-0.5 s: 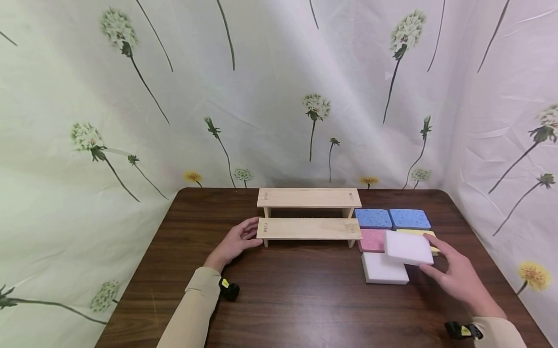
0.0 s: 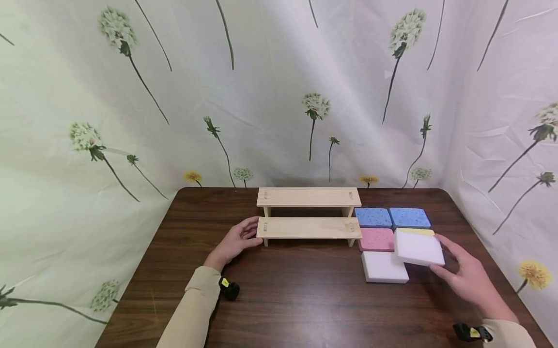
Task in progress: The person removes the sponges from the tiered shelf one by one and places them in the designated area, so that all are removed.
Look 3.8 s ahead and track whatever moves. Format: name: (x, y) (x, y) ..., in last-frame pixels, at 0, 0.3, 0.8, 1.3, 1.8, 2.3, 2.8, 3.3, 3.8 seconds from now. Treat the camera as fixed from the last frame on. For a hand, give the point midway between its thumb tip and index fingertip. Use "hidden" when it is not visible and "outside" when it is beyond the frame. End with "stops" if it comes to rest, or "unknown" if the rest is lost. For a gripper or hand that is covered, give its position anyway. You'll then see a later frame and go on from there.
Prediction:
white rectangular sponge: (418, 247) (424, 250) (432, 253) (434, 259) (433, 264) (431, 266) stops
right hand: (420, 249) (426, 250) (434, 252) (434, 257) (434, 262) (435, 266) (432, 268) stops

